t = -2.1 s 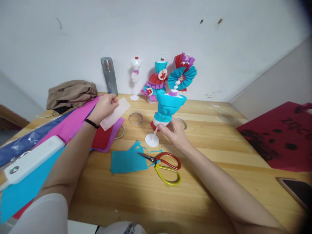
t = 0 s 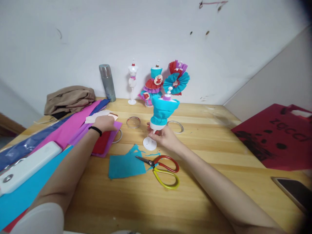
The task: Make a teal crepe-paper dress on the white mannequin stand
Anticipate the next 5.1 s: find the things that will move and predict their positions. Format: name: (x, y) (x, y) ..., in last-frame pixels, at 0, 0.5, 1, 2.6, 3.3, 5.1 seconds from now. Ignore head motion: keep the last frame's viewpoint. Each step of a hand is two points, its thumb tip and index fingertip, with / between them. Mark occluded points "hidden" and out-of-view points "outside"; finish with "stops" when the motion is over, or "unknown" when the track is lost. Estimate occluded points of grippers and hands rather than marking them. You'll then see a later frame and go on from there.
red crepe paper piece: (101, 144) (101, 144) (95, 139) (108, 137) (126, 132) (158, 144)
purple crepe paper piece: (112, 135) (112, 135) (107, 129) (104, 126) stops
left hand: (117, 129)/(113, 128) (116, 130)/(113, 130) (112, 124)/(105, 125) (114, 127)/(111, 125) (128, 117)/(121, 117) (147, 122)/(151, 136)

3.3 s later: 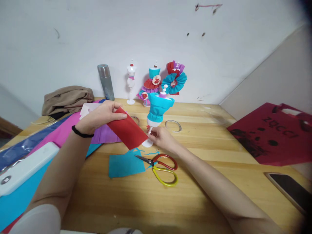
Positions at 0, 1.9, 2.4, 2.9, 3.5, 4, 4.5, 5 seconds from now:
red crepe paper piece: (128, 130) (157, 142) (152, 154) (157, 152) (151, 152) (161, 150) (155, 147) (160, 140)
left hand: (128, 117)/(120, 117) (146, 121)/(150, 135) (149, 144)/(160, 126) (151, 141)/(155, 117) (152, 144)/(151, 138) (151, 152)/(153, 148) (155, 150)/(148, 152) (160, 139)/(148, 144)
right hand: (146, 135)/(148, 139) (163, 147)/(154, 148) (166, 130)/(168, 138) (160, 138)/(158, 130) (163, 130)/(162, 132) (153, 139)/(159, 137) (156, 142)/(157, 137) (150, 156)/(145, 139)

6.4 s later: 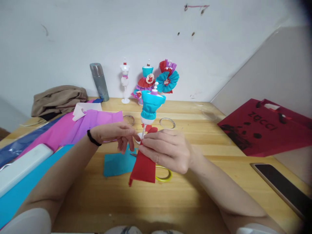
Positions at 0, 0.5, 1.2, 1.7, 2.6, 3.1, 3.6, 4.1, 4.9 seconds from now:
red crepe paper piece: (145, 164) (145, 167) (129, 164) (136, 158) (151, 150) (144, 153) (151, 145) (148, 138) (147, 134)
left hand: (136, 132)/(135, 145) (148, 147)/(154, 140) (141, 142)/(149, 126) unknown
right hand: (147, 151)/(140, 150) (153, 160)/(142, 158) (141, 146)/(148, 144) (152, 142)/(153, 141) (153, 141)/(145, 119) (151, 139)/(142, 119) (160, 133)/(154, 116) (155, 130)/(162, 128) (156, 128)/(163, 127)

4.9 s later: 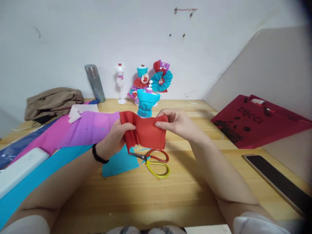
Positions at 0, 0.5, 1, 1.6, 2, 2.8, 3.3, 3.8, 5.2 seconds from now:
white mannequin stand with teal paper bodice: (145, 109) (145, 109) (145, 109) (145, 109) (145, 109) (145, 109) (145, 109) (146, 107) (144, 98)
red crepe paper piece: (144, 131) (144, 133) (144, 127) (143, 126) (144, 126) (143, 121) (144, 123) (142, 124) (140, 116)
left hand: (140, 126)/(141, 120) (142, 122)/(141, 116) (135, 121)/(135, 116) (140, 120)/(140, 116) (140, 120)/(140, 116) (137, 115)/(135, 113) (139, 112)/(136, 111) (139, 111)/(137, 110) (139, 104)/(138, 101)
right hand: (152, 125)/(158, 124) (154, 124)/(162, 125) (157, 121)/(166, 122) (156, 120)/(161, 116) (156, 120)/(160, 119) (153, 117)/(160, 115) (152, 114)/(158, 113) (149, 112)/(154, 112) (147, 104)/(151, 104)

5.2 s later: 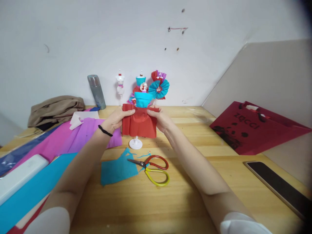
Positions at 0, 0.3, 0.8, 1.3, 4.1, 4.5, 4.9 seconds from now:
white mannequin stand with teal paper bodice: (142, 106) (142, 106) (143, 108) (141, 110) (147, 116) stops
red crepe paper piece: (139, 123) (140, 123) (140, 124) (138, 124) (118, 151) stops
left hand: (138, 111)/(137, 108) (138, 112)/(137, 110) (139, 113)/(136, 111) (135, 115)/(132, 114) (130, 155)/(123, 158) (131, 138)/(131, 141) (118, 135)/(122, 130)
right hand: (145, 111)/(149, 110) (145, 112)/(150, 111) (145, 114)/(148, 111) (146, 117)/(149, 115) (149, 138)/(153, 140) (136, 157)/(146, 151) (125, 149)/(132, 148)

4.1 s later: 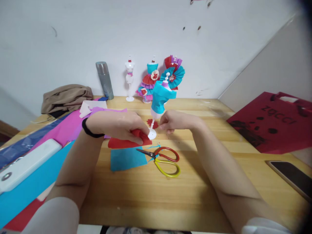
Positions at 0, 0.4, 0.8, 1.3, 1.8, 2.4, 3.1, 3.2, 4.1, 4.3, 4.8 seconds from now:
red crepe paper piece: (130, 139) (129, 138) (126, 138) (128, 142) (130, 141) (143, 140) (155, 125) (158, 128) (164, 126) (164, 127) (163, 129)
purple crepe paper piece: (101, 112) (101, 112) (101, 112) (101, 112) (110, 121) (117, 133) stops
left hand: (142, 143)/(135, 147) (142, 127)/(141, 130) (127, 125)/(130, 120) (121, 119)/(126, 118) (124, 107)/(128, 100) (139, 122)/(148, 117) (155, 110)/(149, 118) (163, 119)/(158, 122) (163, 101)/(162, 109) (166, 106)/(165, 105) (157, 103)/(154, 102)
right hand: (159, 129)/(164, 131) (148, 147)/(158, 141) (134, 139)/(142, 138) (140, 150)/(147, 149) (141, 143)/(143, 141) (158, 132)/(152, 122) (172, 122)/(169, 114) (178, 120)/(176, 115) (187, 109)/(181, 106) (190, 107)/(184, 104) (190, 106)/(185, 105)

